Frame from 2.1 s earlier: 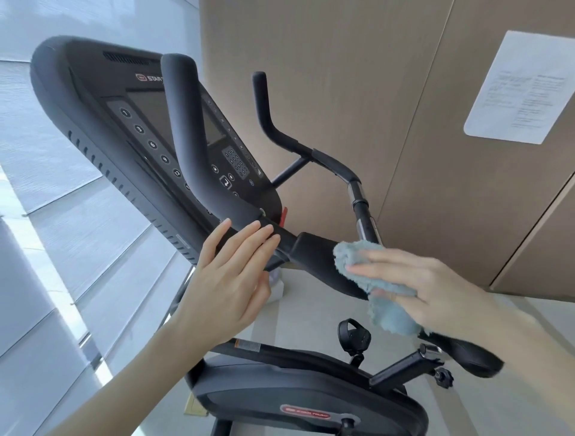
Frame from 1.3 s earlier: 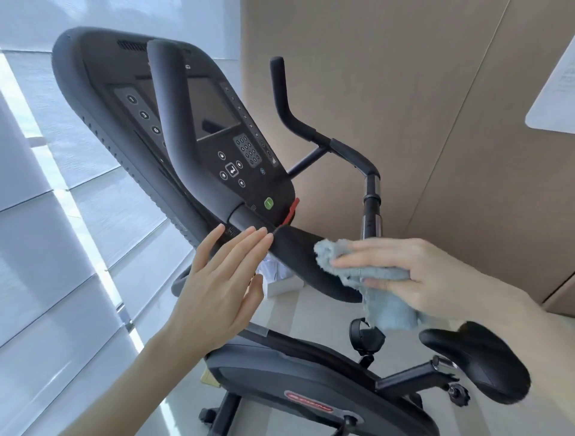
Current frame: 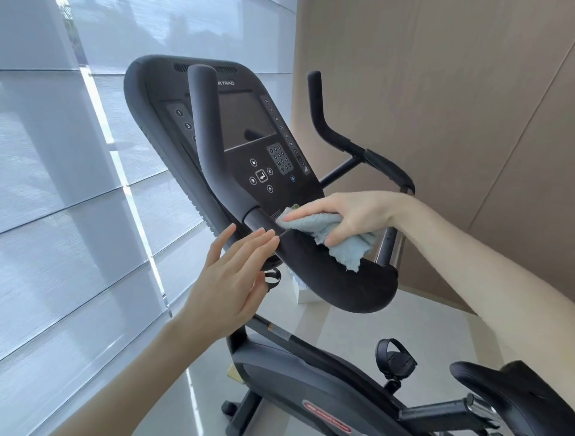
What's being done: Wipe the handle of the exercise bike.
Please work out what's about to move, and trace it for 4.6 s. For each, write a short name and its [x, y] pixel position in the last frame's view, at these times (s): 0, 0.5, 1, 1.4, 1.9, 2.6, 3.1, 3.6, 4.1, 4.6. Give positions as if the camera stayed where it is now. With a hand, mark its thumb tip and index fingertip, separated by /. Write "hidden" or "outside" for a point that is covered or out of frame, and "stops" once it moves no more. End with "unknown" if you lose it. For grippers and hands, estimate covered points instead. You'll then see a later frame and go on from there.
light blue-green cleaning cloth: [331, 234] [361, 247] [334, 230] [391, 257] [351, 242] [320, 264] [309, 260] [342, 292] [362, 264] [395, 321]
left hand: [255, 269]/[271, 242] [255, 269]/[272, 240] [255, 269]/[272, 240] [258, 270]/[273, 240] [259, 269]/[273, 241] [253, 272]/[273, 239] [247, 273]/[273, 238] [252, 274]/[275, 241] [286, 282]/[300, 256] [286, 280]/[297, 258]
right hand: [330, 245]/[288, 221] [350, 255]/[312, 236] [337, 237]/[293, 219] [382, 264]/[337, 248] [348, 250]/[303, 231] [336, 269]/[282, 251] [342, 296]/[304, 281] [359, 319]/[337, 305] [374, 263]/[334, 233] [409, 318]/[352, 303]

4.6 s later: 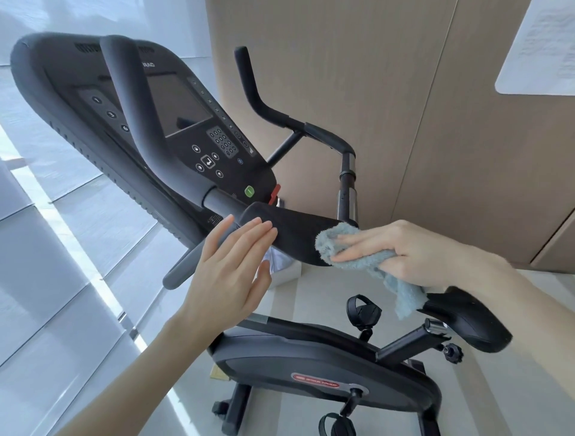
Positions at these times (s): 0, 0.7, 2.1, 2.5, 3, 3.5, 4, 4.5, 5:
light blue-green cleaning cloth: [367, 261] [366, 256] [329, 222] [357, 235] [337, 244] [343, 198] [334, 225] [294, 211] [352, 212]
left hand: [261, 251]/[267, 228] [295, 265]/[293, 237] [328, 270]/[315, 245] [334, 273]/[316, 247] [327, 279]/[317, 244] [325, 276]/[310, 249] [329, 273]/[312, 248] [324, 276]/[308, 254] [290, 279]/[286, 253]
right hand: [377, 256]/[327, 255] [383, 260]/[332, 257] [333, 215]/[298, 219] [378, 249]/[347, 249] [347, 266]/[330, 262] [348, 192]/[318, 179] [323, 222]/[296, 212] [284, 218]/[254, 203] [343, 211]/[318, 195]

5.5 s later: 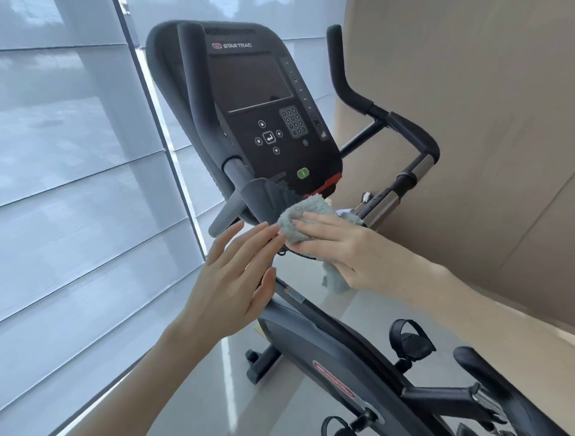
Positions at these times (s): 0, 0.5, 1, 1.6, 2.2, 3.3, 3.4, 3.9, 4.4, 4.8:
light blue-green cleaning cloth: [313, 229] [426, 242] [380, 214] [369, 217] [371, 209] [393, 202] [387, 203] [379, 204] [376, 220] [364, 228]
left hand: [270, 259]/[279, 232] [331, 243]/[330, 220] [359, 249]/[344, 228] [360, 251]/[344, 229] [360, 250]/[343, 229] [354, 250]/[342, 228] [354, 250]/[342, 229] [357, 248]/[343, 228] [353, 258]/[342, 228] [352, 269]/[348, 235]
right hand: [324, 247]/[291, 239] [426, 233]/[407, 209] [392, 238]/[366, 217] [373, 248]/[358, 221] [377, 217]/[361, 221] [375, 196]/[363, 206] [375, 198]/[366, 204] [387, 217]/[366, 207] [366, 246]/[363, 222] [337, 251]/[361, 230]

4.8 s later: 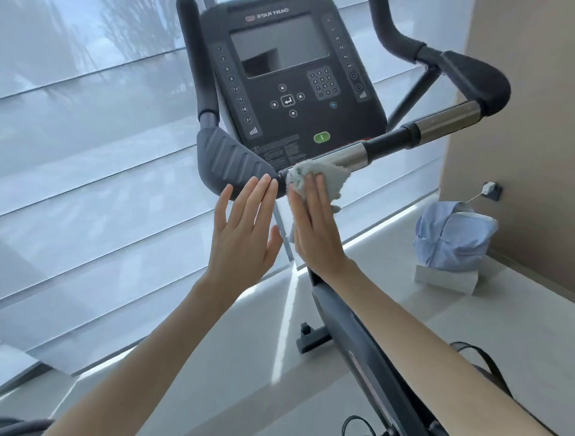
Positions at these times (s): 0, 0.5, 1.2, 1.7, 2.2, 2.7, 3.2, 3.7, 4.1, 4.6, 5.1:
light blue-green cleaning cloth: [318, 184] [352, 167] [351, 146] [343, 145] [394, 138] [359, 145] [442, 34] [379, 130] [399, 130] [396, 133] [373, 139]
left hand: [270, 217]/[267, 181] [268, 220]/[266, 181] [269, 204]/[271, 177] [267, 193]/[271, 177] [323, 179]/[320, 163] [326, 170]/[325, 159] stops
right hand: [293, 208]/[297, 181] [330, 183]/[331, 161] [343, 167]/[326, 147] [341, 155]/[323, 143] [401, 138]/[389, 117] [354, 156]/[345, 142] [424, 54]/[422, 17] [349, 141]/[336, 133] [375, 130]/[361, 119] [370, 136]/[368, 136] [356, 145]/[355, 134]

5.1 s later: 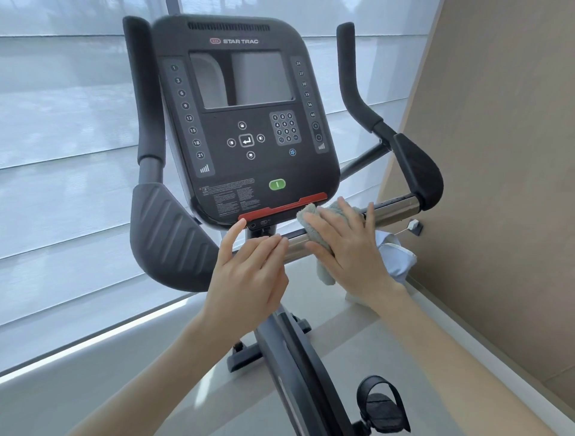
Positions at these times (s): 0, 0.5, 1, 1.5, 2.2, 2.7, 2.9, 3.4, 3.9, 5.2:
light blue-green cleaning cloth: [327, 227] [323, 241] [328, 235] [328, 236] [320, 243] [263, 244] [270, 245] [304, 239] [264, 260] hidden
left hand: [275, 259]/[279, 242] [274, 260]/[278, 241] [275, 262]/[278, 242] [274, 262]/[278, 243] [263, 268]/[264, 248] [207, 282]/[207, 260] [205, 285]/[207, 257] [208, 294]/[208, 259] [208, 297]/[209, 260] unknown
right hand: [310, 234]/[310, 214] [313, 217]/[307, 222] [315, 217]/[307, 223] [311, 238]/[305, 215] [315, 222]/[301, 215] [225, 254]/[225, 236] [250, 258]/[242, 236] [291, 231]/[295, 211] [265, 268]/[251, 244] unknown

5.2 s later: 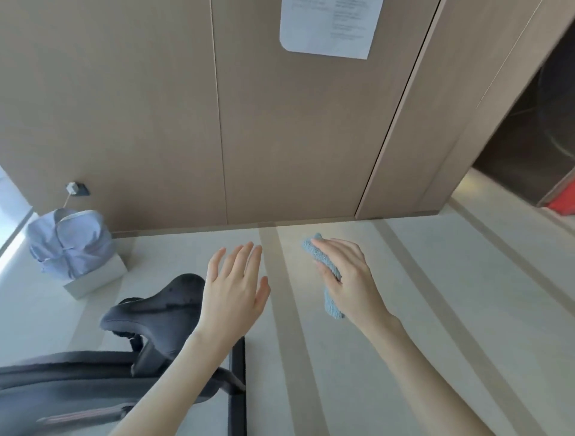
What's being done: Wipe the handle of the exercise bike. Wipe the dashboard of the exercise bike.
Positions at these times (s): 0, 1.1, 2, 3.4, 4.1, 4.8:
light blue-green cleaning cloth: [325, 268] [291, 139] [133, 89] outside outside outside
left hand: [257, 274]/[249, 251] [263, 146]/[254, 141] [117, 108]/[99, 108] outside outside outside
right hand: [318, 259]/[314, 240] [287, 133]/[282, 127] [126, 87]/[114, 78] outside outside outside

